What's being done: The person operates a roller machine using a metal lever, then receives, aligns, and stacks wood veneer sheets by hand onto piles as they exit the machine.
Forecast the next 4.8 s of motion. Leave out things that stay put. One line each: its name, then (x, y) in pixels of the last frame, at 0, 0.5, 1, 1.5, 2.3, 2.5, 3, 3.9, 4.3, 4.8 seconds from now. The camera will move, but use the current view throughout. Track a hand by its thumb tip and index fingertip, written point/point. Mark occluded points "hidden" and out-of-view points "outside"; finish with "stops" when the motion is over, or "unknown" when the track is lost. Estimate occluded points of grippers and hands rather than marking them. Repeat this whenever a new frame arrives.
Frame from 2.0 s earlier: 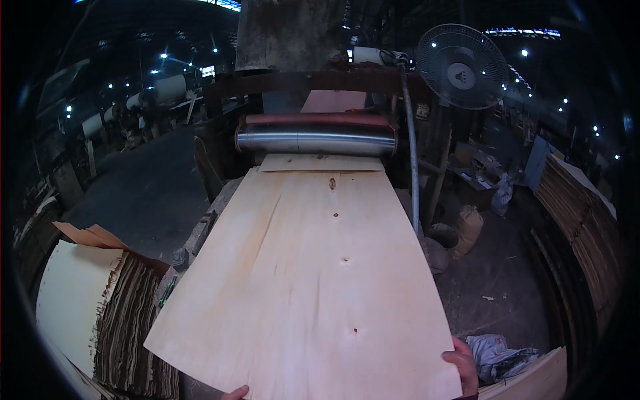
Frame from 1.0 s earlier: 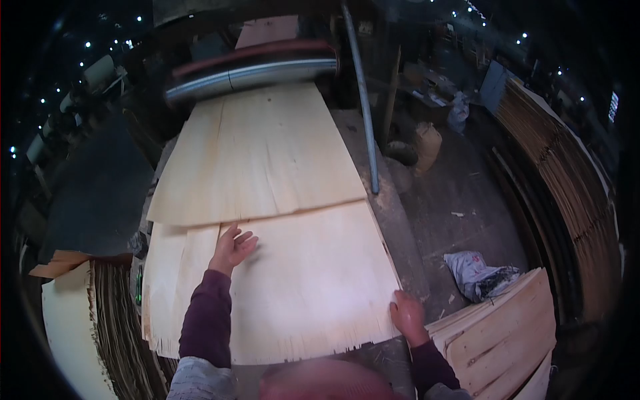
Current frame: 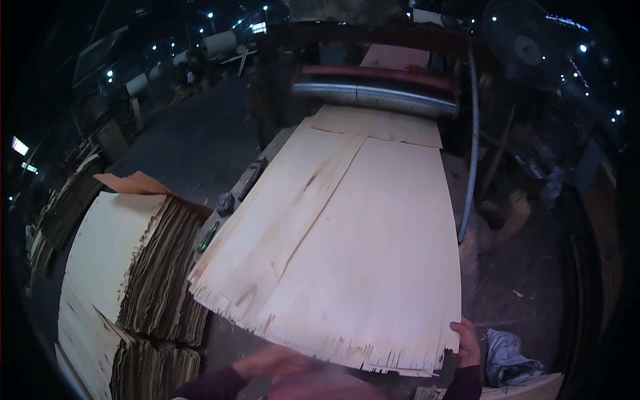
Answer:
narrow veneer strip: (308, 200) (326, 192) (348, 171) (355, 154) hidden hidden hidden hidden hidden hidden
pale veneer sheet with frayed end and split side: (365, 235) (372, 220) (370, 212) (348, 221) (253, 103) (316, 227) (360, 217) (364, 151) stops
pale veneer sheet with frayed end: hidden hidden hidden hidden (300, 282) (300, 282) (330, 278) (355, 274) (335, 244) (316, 248)
left hand: (289, 335)/(301, 342) (266, 299)/(262, 293) (318, 242)/(316, 239) (324, 274)/(324, 261) (143, 233)/(149, 226) (204, 290)/(212, 278) (268, 328)/(270, 312) (306, 237)/(309, 241) (271, 348)/(294, 354) (273, 312)/(286, 308)
right hand: (452, 324)/(447, 316) (450, 336)/(447, 331) (452, 339)/(450, 335) (454, 332)/(452, 322) (401, 76)/(364, 77) (452, 252)/(436, 230) (441, 300)/(435, 294) (431, 351)/(444, 341) (427, 309)/(422, 303) (448, 343)/(451, 326)

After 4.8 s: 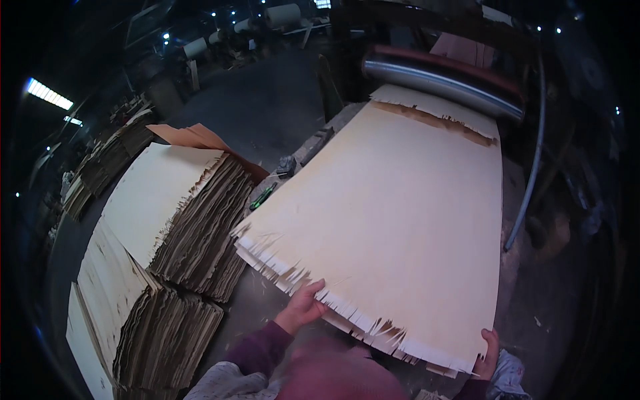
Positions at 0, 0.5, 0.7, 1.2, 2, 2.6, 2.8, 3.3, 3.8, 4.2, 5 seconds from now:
pale veneer sheet with frayed end: (395, 220) (387, 210) (436, 199) (447, 169) (443, 139) (443, 139) (443, 139) hidden hidden hidden hidden
frayed veneer sheet with brown corner patch: hidden (349, 313) (349, 313) (349, 313) (392, 248) (402, 216) (410, 178) (415, 209) (403, 201) stops
left hand: (321, 281)/(334, 279) (289, 258)/(292, 241) (308, 290)/(312, 265) (341, 242)/(348, 239) (341, 250)/(349, 248) (267, 211)/(281, 207) (243, 174)/(259, 167) (301, 295)/(311, 286) (330, 305)/(327, 298) (327, 301)/(323, 295) (313, 301)/(305, 290)
right hand: (477, 346)/(484, 329) (486, 313)/(483, 290) (490, 330)/(488, 311) (509, 302)/(502, 292) (466, 335)/(467, 328) (527, 262)/(512, 255) (529, 246)/(517, 243) (489, 336)/(486, 322) (463, 331)/(461, 327) (474, 327)/(477, 332) (472, 324)/(479, 325)

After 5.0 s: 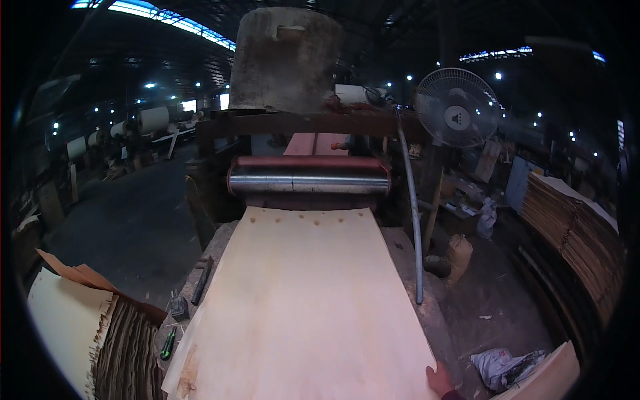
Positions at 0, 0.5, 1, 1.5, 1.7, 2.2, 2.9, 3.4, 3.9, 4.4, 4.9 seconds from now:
frayed veneer sheet with brown corner patch: (300, 305) (303, 301) (302, 304) (293, 318) stops

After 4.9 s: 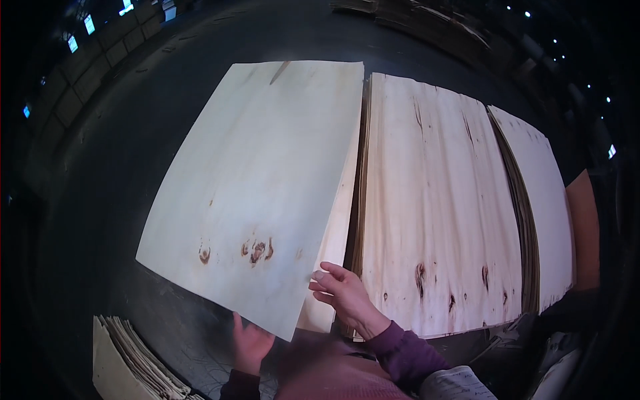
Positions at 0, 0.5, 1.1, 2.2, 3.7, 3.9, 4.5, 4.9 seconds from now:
knotty veneer sheet with wedge-shaped split: (265, 180) (271, 179) (356, 349) (444, 390) hidden hidden hidden hidden
left hand: (236, 312)/(263, 308) (261, 300)/(270, 297) (244, 392)/(233, 382) outside (549, 361)/(547, 358) (549, 360)/(546, 357) (544, 371)/(547, 362) (533, 395)/(535, 388)
right hand: (320, 273)/(318, 268) (318, 274)/(315, 269) (470, 375)/(466, 369) outside unknown

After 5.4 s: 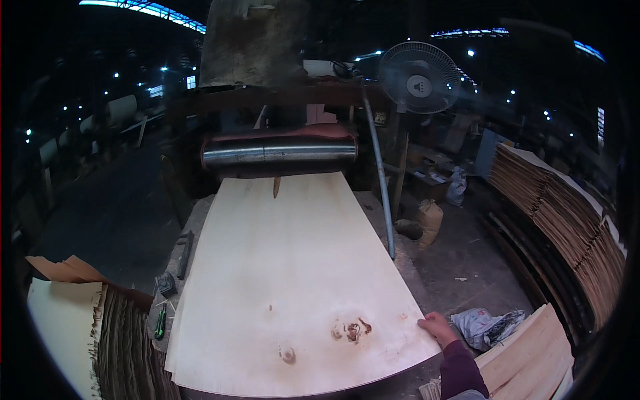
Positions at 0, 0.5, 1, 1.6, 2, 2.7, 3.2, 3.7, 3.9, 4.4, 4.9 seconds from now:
knotty veneer sheet with wedge-shaped split: (292, 270) (280, 269) (261, 282) (267, 287) (250, 299) (174, 290) (263, 229) (315, 284) (285, 291) (325, 285) (302, 311)
left hand: (227, 378)/(224, 371) (222, 398)/(222, 392) (199, 347)/(198, 343) (224, 308)/(215, 309) (226, 310)/(219, 315) (153, 311)/(157, 302) (281, 266)/(280, 261) (252, 368)/(240, 360) outside (265, 382)/(280, 375) (255, 399)/outside
right hand: (418, 325)/(420, 325) (418, 336)/(422, 332) (438, 320)/(430, 305) (453, 327)/(451, 321) (461, 327)/(458, 319) (444, 284)/(440, 276) (391, 252)/(388, 242) (370, 345)/(367, 349) (351, 356)/(351, 358) (395, 309)/(391, 310) (432, 315)/(428, 313)

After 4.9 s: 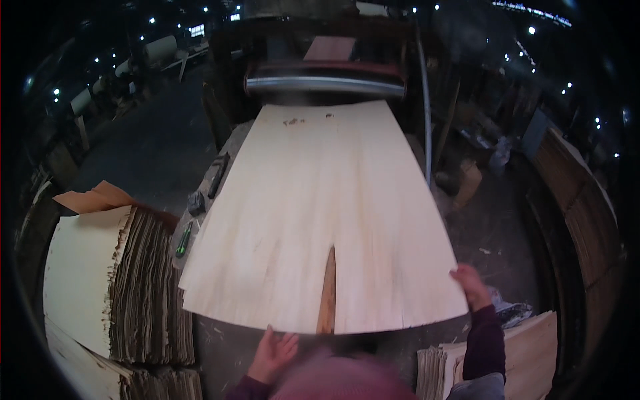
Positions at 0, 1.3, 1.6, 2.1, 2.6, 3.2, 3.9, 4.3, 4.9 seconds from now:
knotty veneer sheet with wedge-shaped split: (320, 210) (303, 128) (291, 121) (291, 121) (291, 121) hidden hidden hidden hidden
knotty veneer sheet with short split: hidden (292, 262) (295, 246) (286, 214) (277, 199) (293, 165) (272, 126) stops
veneer sheet with two knots and a tan streak: hidden hidden hidden hidden (285, 313) (285, 313) (293, 249) (299, 229) (313, 217)
left hand: (260, 326)/(283, 330) (225, 289)/(225, 287) (201, 292)/(192, 290) (190, 288)/(197, 282) (195, 280)/(202, 265) (191, 281)/(196, 277) (200, 286)/(195, 283) (199, 288)/(198, 284) (189, 280)/(187, 273)
right hand: (452, 272)/(448, 269) (366, 218)/(358, 200) (349, 216)/(353, 203) (344, 331)/(353, 309) (343, 324)/(343, 295) (352, 279)/(343, 253) (323, 261)/(326, 246) (317, 333)/(325, 313) (314, 330)/(321, 311)

